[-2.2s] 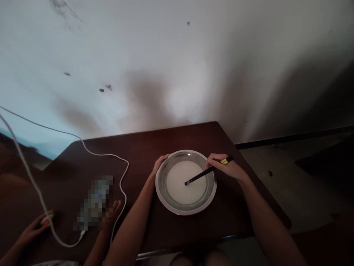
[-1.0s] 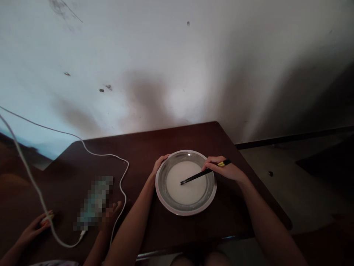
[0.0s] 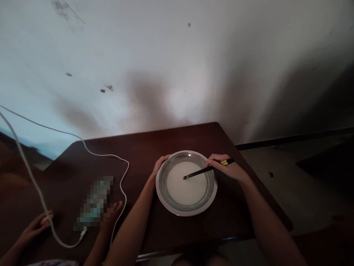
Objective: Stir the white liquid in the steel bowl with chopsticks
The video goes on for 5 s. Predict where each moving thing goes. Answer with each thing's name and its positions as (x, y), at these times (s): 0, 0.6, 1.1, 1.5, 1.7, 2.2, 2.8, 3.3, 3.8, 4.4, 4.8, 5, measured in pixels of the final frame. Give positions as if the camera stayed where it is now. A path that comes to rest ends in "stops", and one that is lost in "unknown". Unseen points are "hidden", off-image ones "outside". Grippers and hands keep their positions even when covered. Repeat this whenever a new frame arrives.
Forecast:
pair of black chopsticks with gold bands: (209, 169) (213, 168) (214, 169) (211, 168) (208, 175) (210, 175) (206, 172) (205, 176) (209, 169) (213, 172) (208, 173) (211, 167)

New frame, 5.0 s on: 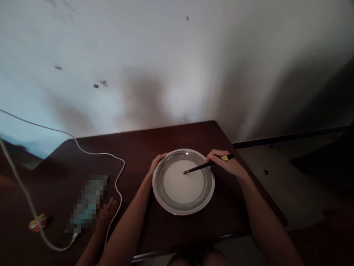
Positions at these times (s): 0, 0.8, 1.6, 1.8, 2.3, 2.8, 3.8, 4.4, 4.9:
pair of black chopsticks with gold bands: (209, 165) (210, 168) (203, 169) (212, 166) (204, 170) (210, 163) (208, 165) (205, 167) (211, 166)

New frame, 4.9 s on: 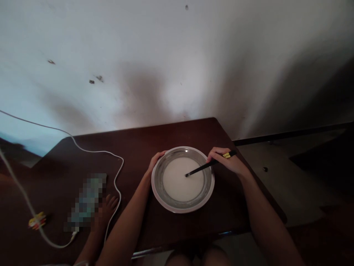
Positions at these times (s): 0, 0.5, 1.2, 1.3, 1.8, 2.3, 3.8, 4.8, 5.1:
pair of black chopsticks with gold bands: (210, 164) (203, 168) (202, 168) (205, 162) (208, 166) (202, 166) (204, 168) (203, 168) (211, 164)

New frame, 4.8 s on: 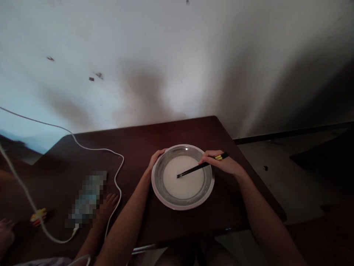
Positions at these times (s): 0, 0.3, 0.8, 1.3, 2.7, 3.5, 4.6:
pair of black chopsticks with gold bands: (202, 166) (211, 162) (208, 165) (207, 166) (204, 163) (207, 161) (209, 161)

